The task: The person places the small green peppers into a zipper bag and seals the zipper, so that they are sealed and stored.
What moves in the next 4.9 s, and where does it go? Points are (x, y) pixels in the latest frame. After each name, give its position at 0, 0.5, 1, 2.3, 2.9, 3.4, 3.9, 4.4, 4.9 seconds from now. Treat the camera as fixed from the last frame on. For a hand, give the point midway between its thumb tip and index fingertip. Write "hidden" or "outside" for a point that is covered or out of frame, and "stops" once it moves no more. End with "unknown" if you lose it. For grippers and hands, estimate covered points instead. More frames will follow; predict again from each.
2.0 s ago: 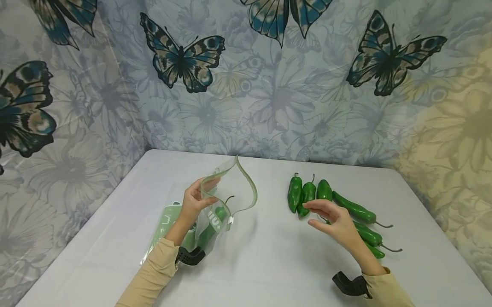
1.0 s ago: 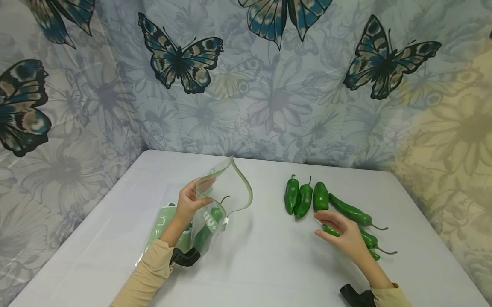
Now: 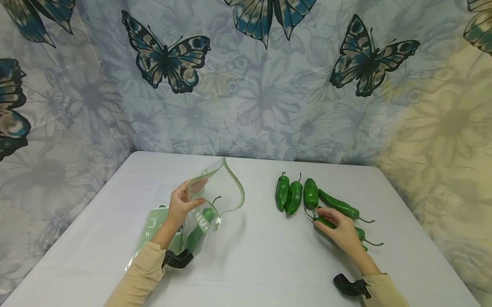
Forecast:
plump green pepper: (334, 231) (336, 231) (334, 232) (336, 230) (332, 230) (325, 228) (321, 224) (311, 218) (310, 215)
right hand: (324, 219) (323, 220) (325, 224) (326, 221) (327, 220) (326, 217) (323, 211) stops

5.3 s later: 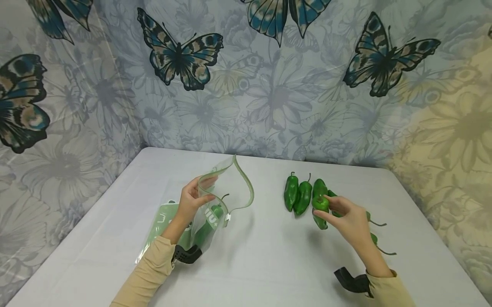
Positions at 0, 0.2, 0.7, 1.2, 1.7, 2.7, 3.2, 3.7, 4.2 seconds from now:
plump green pepper: (321, 211) (320, 208) (313, 203) (312, 203) (309, 203) (295, 191) (287, 189) (278, 188) (276, 181)
right hand: (329, 209) (329, 206) (324, 204) (324, 204) (323, 203) (311, 193) (305, 191) (295, 186) (293, 181)

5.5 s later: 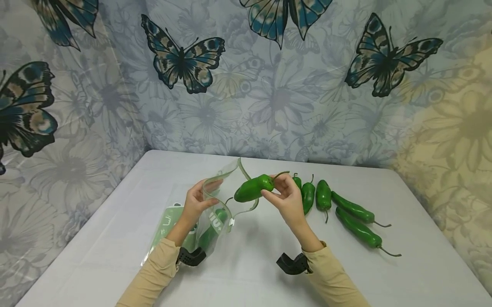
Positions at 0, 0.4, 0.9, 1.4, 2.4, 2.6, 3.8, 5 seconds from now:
plump green pepper: (254, 188) (248, 196) (244, 198) (239, 202) (231, 213) (230, 215) (225, 221) (218, 230)
right hand: (273, 187) (265, 188) (264, 189) (259, 193) (250, 205) (249, 207) (247, 211) (250, 207)

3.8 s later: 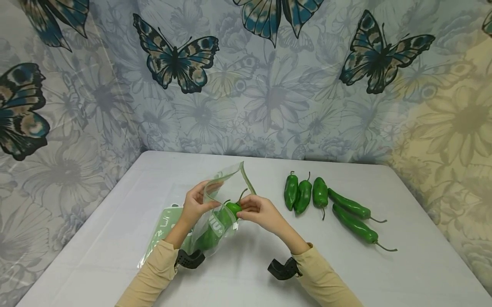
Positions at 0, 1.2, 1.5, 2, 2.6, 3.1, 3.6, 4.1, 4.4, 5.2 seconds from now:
plump green pepper: (221, 221) (215, 230) stops
right hand: (244, 210) (246, 206) (249, 205) (261, 207) (277, 204) (289, 201) (302, 203) (325, 201) (337, 203) (365, 212)

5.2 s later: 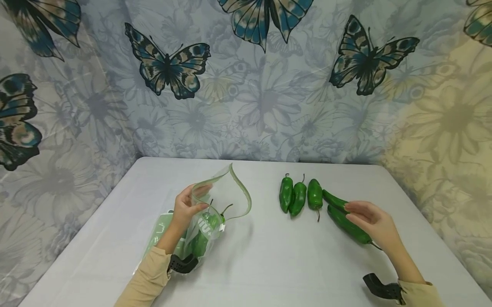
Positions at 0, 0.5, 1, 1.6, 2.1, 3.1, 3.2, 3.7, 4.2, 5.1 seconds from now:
long green pepper: (348, 225) (348, 225) (348, 225) (344, 226) (341, 227) (340, 228) (341, 227) (344, 224) (342, 221) (341, 216)
right hand: (358, 212) (361, 217) (362, 225) (367, 226) (366, 228) (366, 231) (366, 230) (371, 224) (372, 222) (372, 213)

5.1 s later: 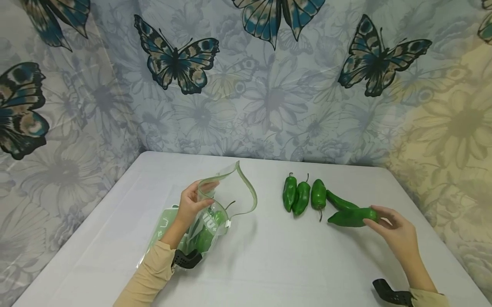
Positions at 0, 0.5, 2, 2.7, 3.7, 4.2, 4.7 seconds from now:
long green pepper: (353, 217) (353, 215) (342, 205) (336, 202) (321, 201) (314, 198) (304, 199)
right hand: (378, 215) (377, 211) (365, 203) (360, 200) (344, 197) (335, 194) (325, 197)

